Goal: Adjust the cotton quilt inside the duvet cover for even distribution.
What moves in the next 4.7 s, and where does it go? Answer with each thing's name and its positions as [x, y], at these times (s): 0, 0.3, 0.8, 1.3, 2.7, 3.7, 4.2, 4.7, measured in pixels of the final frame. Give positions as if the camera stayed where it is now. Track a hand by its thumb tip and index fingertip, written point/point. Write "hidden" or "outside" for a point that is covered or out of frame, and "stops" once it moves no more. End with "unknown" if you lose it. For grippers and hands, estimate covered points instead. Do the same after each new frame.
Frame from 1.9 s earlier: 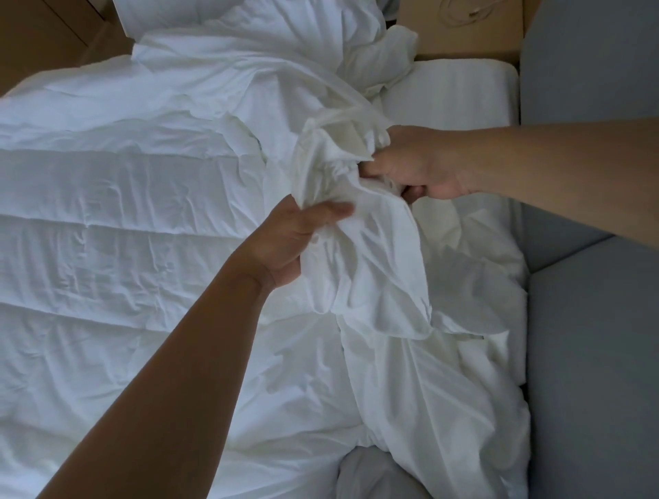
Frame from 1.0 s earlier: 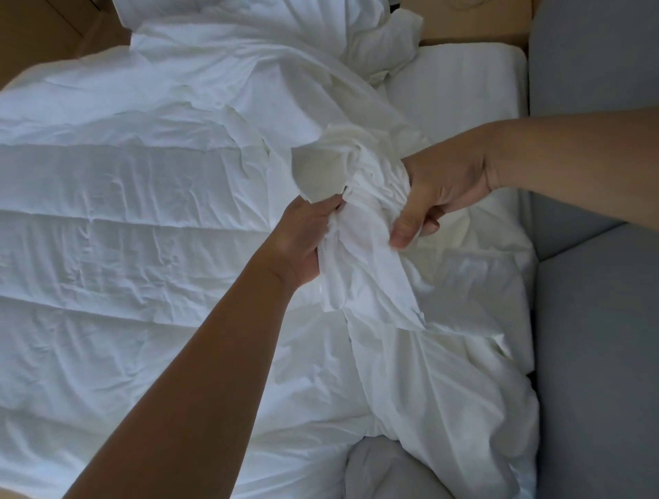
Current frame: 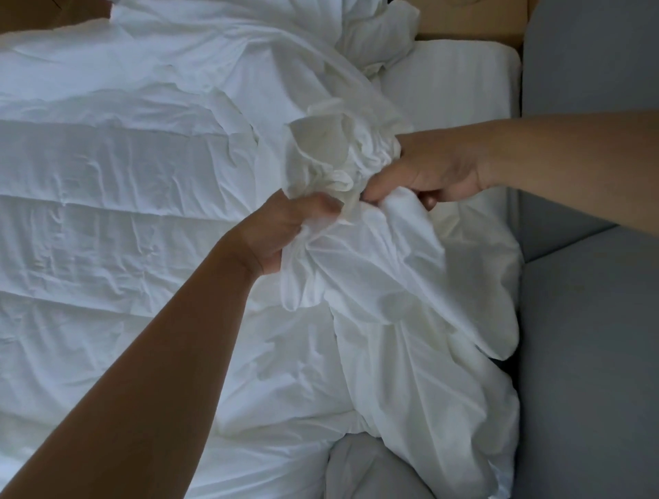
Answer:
white duvet cover: [366, 226] [380, 224] [369, 209] [368, 224] [375, 214] [379, 213] [381, 212] [403, 183]
left hand: [343, 216]/[366, 197] [357, 247]/[386, 215] [348, 167]/[363, 174] [356, 236]/[379, 221] [365, 207]/[375, 182] [385, 212]/[398, 193] [377, 165]/[388, 159] [393, 204]/[410, 173]
right hand: [359, 209]/[344, 203] [343, 205]/[338, 203] [350, 175]/[340, 147] [365, 200]/[337, 196] [376, 195]/[347, 187] [392, 194]/[362, 186] [395, 206]/[359, 202] [384, 144]/[370, 156]

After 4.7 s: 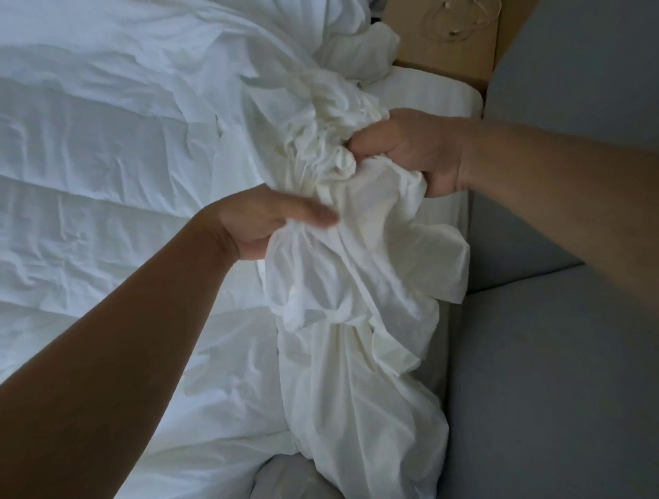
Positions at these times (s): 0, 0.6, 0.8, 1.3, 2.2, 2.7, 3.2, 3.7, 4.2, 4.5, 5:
white duvet cover: [355, 211] [348, 202] [346, 203] [313, 215] [318, 220] [335, 208] [355, 230] [331, 216] [342, 229] [321, 223] [322, 192]
left hand: [341, 233]/[364, 202] [319, 210]/[348, 183] [317, 212]/[352, 184] [304, 173]/[319, 166] [305, 187]/[323, 172] [305, 174]/[323, 163] [330, 277]/[360, 263] [300, 135]/[317, 132] [339, 225]/[359, 200] [304, 190]/[331, 176] [327, 245]/[343, 229]
right hand: [340, 168]/[326, 177] [354, 151]/[324, 139] [351, 152]/[322, 136] [334, 213]/[302, 200] [331, 209]/[299, 195] [343, 189]/[309, 187] [361, 202]/[327, 195] [332, 197]/[295, 184] [332, 194]/[303, 167] [312, 210]/[292, 212] [339, 183]/[318, 169]

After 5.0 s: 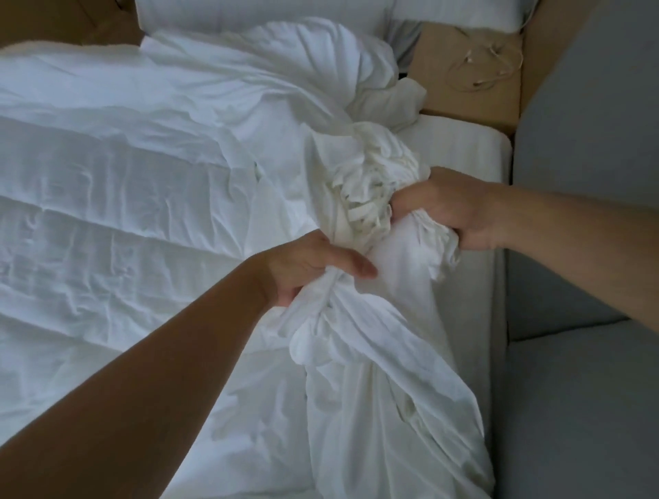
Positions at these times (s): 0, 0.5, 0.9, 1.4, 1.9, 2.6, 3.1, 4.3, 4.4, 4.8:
white duvet cover: [366, 237] [362, 257] [379, 249] [363, 283] [342, 282] [348, 294] [342, 286] [368, 281] [364, 279] [367, 268]
left hand: [371, 290]/[388, 274] [380, 198]/[388, 204] [371, 301]/[402, 279] [364, 277]/[383, 263] [363, 246]/[371, 222] [363, 297]/[374, 274] [339, 326]/[372, 313] [357, 300]/[390, 278] [351, 284]/[381, 253] [376, 222]/[384, 214]
right hand: [382, 228]/[359, 214] [383, 276]/[346, 255] [382, 229]/[353, 222] [374, 272]/[339, 251] [387, 301]/[349, 294] [360, 277]/[337, 272] [395, 322]/[341, 292] [374, 258]/[349, 246] [364, 258]/[344, 258] [437, 321]/[374, 294]

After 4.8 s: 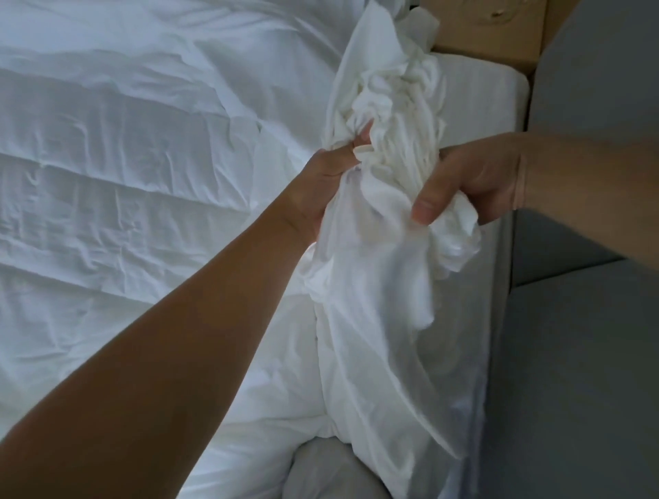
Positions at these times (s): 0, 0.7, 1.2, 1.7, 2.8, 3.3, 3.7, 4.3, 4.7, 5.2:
white duvet cover: [381, 201] [369, 197] [374, 190] [384, 156] [361, 129] [352, 137] [341, 155] [321, 162] [325, 169] [328, 154]
left hand: [390, 156]/[398, 150] [372, 181]/[389, 178] [358, 243]/[385, 233] [377, 177]/[385, 152] [344, 162]/[357, 159] [330, 237]/[374, 209] [342, 164]/[375, 151] [282, 178]/[333, 170] [303, 163]/[343, 159] [299, 147]/[299, 128]
right hand: [455, 240]/[391, 222] [379, 172]/[372, 209] [392, 211]/[366, 206] [420, 161]/[387, 200] [413, 234]/[365, 235] [375, 145]/[352, 155] [337, 197]/[340, 220] [360, 165]/[338, 170] [340, 187]/[329, 182] [361, 133]/[356, 153]

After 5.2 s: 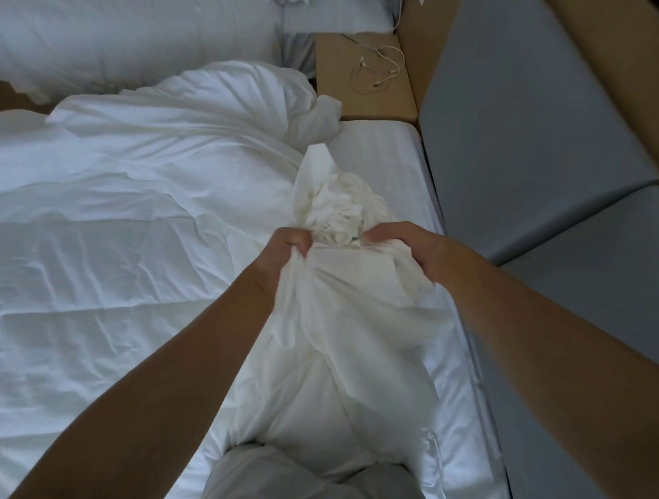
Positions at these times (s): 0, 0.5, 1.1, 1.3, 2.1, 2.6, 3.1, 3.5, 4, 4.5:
white duvet cover: [340, 257] [336, 260] [327, 260] [334, 256] [342, 272] [355, 262] [350, 267] [349, 278] [370, 270] [366, 280]
left hand: [316, 257]/[321, 250] [328, 314]/[358, 300] [327, 235]/[340, 237] [338, 293]/[356, 286] [351, 258]/[359, 261] [357, 309]/[377, 297] [344, 317]/[372, 308] [352, 270]/[362, 256] [378, 312]/[397, 301] [367, 275]/[376, 254]
right hand: [359, 241]/[352, 247] [345, 266]/[332, 257] [358, 292]/[338, 280] [355, 266]/[341, 255] [371, 278]/[349, 275] [369, 246]/[359, 251] [366, 243]/[360, 251] [371, 282]/[347, 280] [386, 257]/[394, 265] [391, 262]/[368, 262]

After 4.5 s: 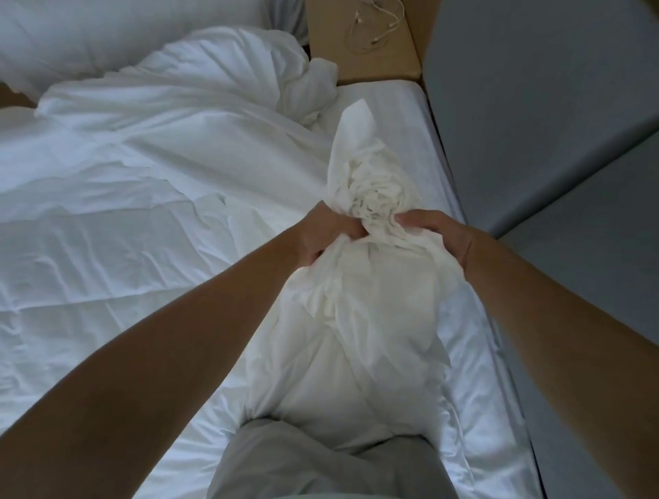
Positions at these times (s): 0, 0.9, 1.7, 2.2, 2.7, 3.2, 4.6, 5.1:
white duvet cover: [366, 247] [372, 230] [358, 216] [329, 247] [335, 254] [354, 268] [374, 272] [376, 309]
left hand: [366, 241]/[376, 219] [371, 281]/[379, 256] [386, 335]/[372, 278] [403, 315]/[371, 318] [396, 321]/[363, 307] [429, 350]/[401, 327] [367, 303]/[361, 303] [389, 465]/[348, 419]
right hand: [390, 223]/[368, 228] [401, 273]/[404, 256] [398, 276]/[395, 287] [379, 266]/[368, 260] [401, 269]/[378, 292] [396, 319]/[397, 294] [404, 306]/[399, 293] [404, 312]/[401, 292]

